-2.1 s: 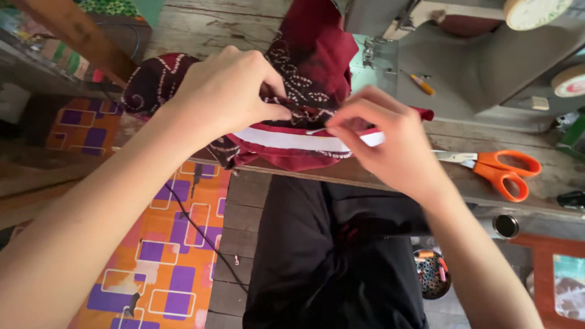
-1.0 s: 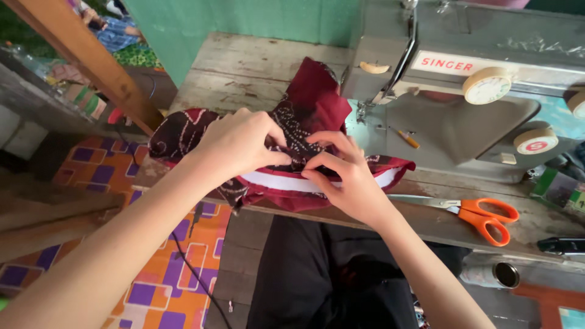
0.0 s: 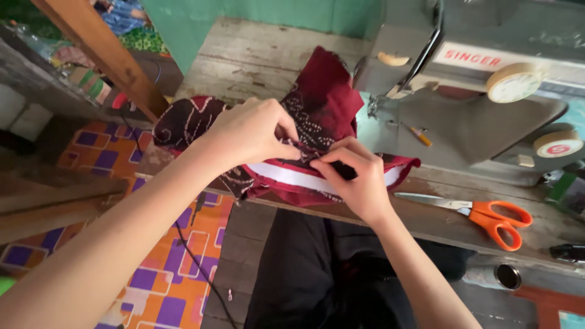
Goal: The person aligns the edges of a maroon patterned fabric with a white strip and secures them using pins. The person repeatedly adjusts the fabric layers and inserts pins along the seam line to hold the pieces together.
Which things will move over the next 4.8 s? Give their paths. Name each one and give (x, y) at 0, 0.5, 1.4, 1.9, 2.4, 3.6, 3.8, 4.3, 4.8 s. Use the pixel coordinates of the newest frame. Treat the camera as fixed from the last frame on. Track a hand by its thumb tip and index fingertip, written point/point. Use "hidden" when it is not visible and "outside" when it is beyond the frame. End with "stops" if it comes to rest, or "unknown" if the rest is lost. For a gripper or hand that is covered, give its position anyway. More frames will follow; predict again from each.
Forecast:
maroon patterned garment with white collar strip: (297, 128) (302, 132) (301, 139) (300, 143) (298, 147) (299, 150) stops
left hand: (294, 158)/(291, 141) (296, 158)/(287, 143) (292, 171)/(294, 155) (290, 182)/(287, 169) (297, 198)/(301, 187) (282, 187)/(281, 173) (288, 188)/(290, 178) (292, 190)/(296, 178) (300, 194)/(312, 184)
right hand: (316, 166)/(325, 158) (314, 165)/(325, 161) (310, 176)/(318, 171) (312, 186)/(318, 180) (322, 220)/(321, 199) (311, 196)/(318, 189) (311, 199)/(319, 192) (311, 199)/(319, 195) (311, 197)/(324, 192)

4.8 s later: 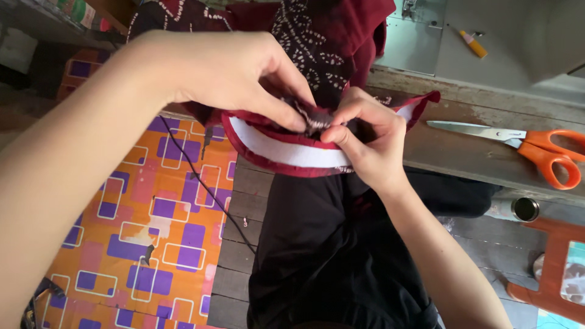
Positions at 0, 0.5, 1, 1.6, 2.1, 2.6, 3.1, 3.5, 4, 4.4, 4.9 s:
maroon patterned garment with white collar strip: (306, 73) (304, 63) (282, 57) (288, 55) (284, 54) (258, 91) (249, 94) (252, 97) (243, 83) (285, 63) (281, 51)
left hand: (302, 134)/(319, 118) (289, 99)/(305, 67) (269, 90)/(267, 66) (276, 66)/(265, 52) (253, 83)/(263, 73) (251, 164)/(260, 152) (263, 174)/(266, 156) (271, 175)/(273, 162) (250, 153)/(261, 130) (268, 102)/(261, 101) (278, 84)/(277, 65)
right hand: (319, 134)/(336, 127) (315, 134)/(333, 89) (300, 97)/(325, 89) (298, 80)/(315, 70) (303, 91)/(317, 84) (302, 162)/(316, 164) (298, 165)/(307, 163) (298, 175)/(306, 175) (320, 158)/(332, 141) (343, 115)/(354, 97) (311, 104)/(320, 80)

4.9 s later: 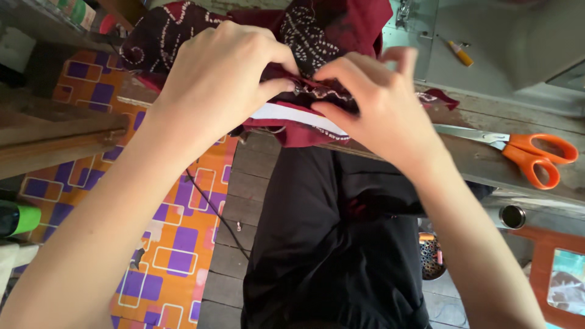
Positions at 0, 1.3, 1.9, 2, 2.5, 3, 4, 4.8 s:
maroon patterned garment with white collar strip: (297, 57) (286, 70) (293, 69) (295, 69) (292, 70) (289, 74) (291, 80) (295, 84)
thin metal sewing pin: hidden hidden hidden hidden hidden (311, 104) (304, 106) (294, 113)
left hand: (292, 87)/(292, 69) (267, 110)/(271, 91) (286, 119)/(287, 101) (285, 116)/(288, 100) (285, 111)/(288, 94) (280, 102)/(280, 84) (276, 105)/(274, 92) (270, 104)/(270, 87)
right hand: (322, 108)/(332, 85) (320, 116)/(322, 88) (310, 124)/(311, 107) (308, 122)/(314, 109) (306, 116)/(309, 105) (324, 109)/(324, 102) (319, 109)/(316, 108) (306, 115)/(310, 117)

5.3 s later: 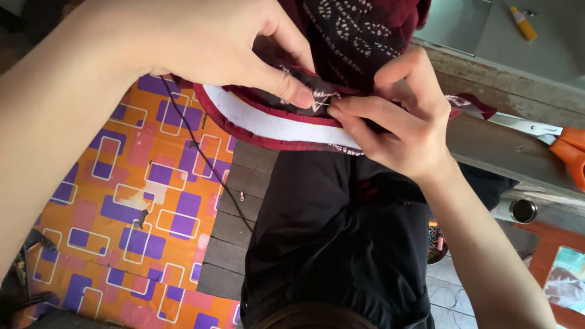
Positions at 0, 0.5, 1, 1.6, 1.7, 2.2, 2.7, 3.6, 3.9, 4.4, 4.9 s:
maroon patterned garment with white collar strip: (322, 59) (320, 63) (318, 65) (322, 71) (321, 72) (319, 70) (318, 70) (333, 78) (326, 76) (332, 73) (322, 79)
thin metal sewing pin: (322, 103) (323, 109) (317, 108) (323, 121) (322, 119) (318, 110) (319, 113) hidden hidden hidden hidden
left hand: (310, 110)/(312, 81) (302, 101)/(302, 75) (292, 101)/(285, 77) (307, 122)/(315, 106) (319, 127)/(333, 112) (301, 105)/(310, 74) (312, 101)/(309, 64) (316, 126)/(336, 107) (310, 107)/(313, 80) (312, 92)/(315, 68) (294, 104)/(287, 84)
right hand: (332, 104)/(340, 97) (329, 118)/(342, 102) (326, 114)/(335, 102) (328, 116)/(341, 106) (327, 118)/(342, 107) (324, 124)/(339, 113) (323, 125)/(335, 115) (335, 133)/(353, 130) (337, 119)/(357, 119) (325, 120)/(343, 113) (334, 123)/(346, 118)

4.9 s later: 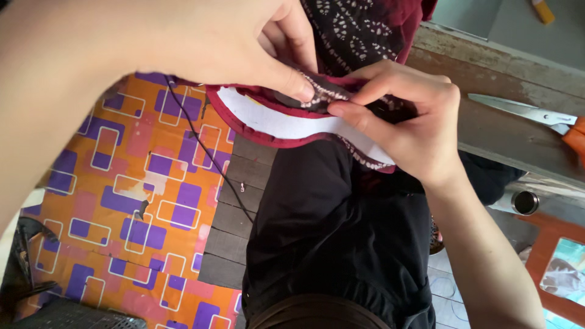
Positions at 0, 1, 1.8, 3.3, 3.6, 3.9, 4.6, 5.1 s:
maroon patterned garment with white collar strip: (327, 62) (335, 63) (296, 35) (288, 52) (287, 56) (285, 61) (281, 71) (278, 78)
thin metal sewing pin: hidden (333, 113) hidden hidden hidden (314, 136) hidden hidden
left hand: (297, 90)/(289, 67) (321, 103)/(329, 92) (275, 132)/(287, 98) (276, 129)/(285, 113) (273, 138)/(293, 135) (258, 164)/(258, 164) (289, 155)/(292, 159) (281, 170)/(293, 173)
right hand: (339, 110)/(353, 105) (342, 138)/(363, 112) (341, 109)/(350, 82) (344, 129)/(356, 119) (361, 119)/(356, 120) (337, 139)/(338, 137) (353, 151)/(353, 157) (368, 153)/(362, 160)

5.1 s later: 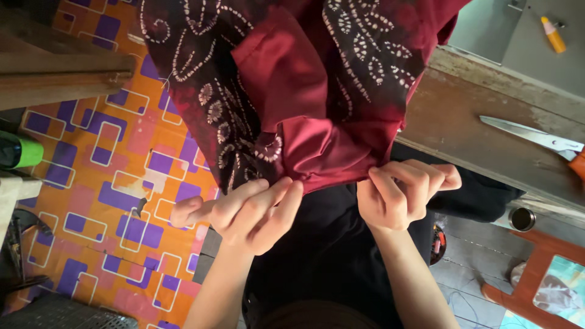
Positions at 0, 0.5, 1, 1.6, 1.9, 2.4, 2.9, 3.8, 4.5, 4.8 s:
maroon patterned garment with white collar strip: (292, 87) (292, 80) (291, 71) (294, 56) (330, 29) (323, 30) (319, 42) (284, 69) (274, 93) (269, 104)
thin metal sewing pin: hidden hidden hidden hidden hidden hidden hidden hidden (244, 52) (224, 55)
left hand: (292, 180)/(304, 184) (289, 165)/(304, 170) (276, 159)/(285, 176) (298, 136)/(313, 147) (302, 80)/(303, 18) (301, 78)/(301, 35) (305, 88)/(303, 39) (289, 176)/(297, 176) (298, 201)/(314, 188) (300, 199)/(315, 188)
right hand: (378, 164)/(373, 173) (365, 157)/(366, 182) (371, 139)/(379, 164) (376, 134)/(378, 127) (397, 23)/(401, 17) (326, 93)/(330, 85) (344, 108)/(341, 96) (374, 82)/(376, 77) (278, 65)/(279, 56) (259, 71)/(267, 64)

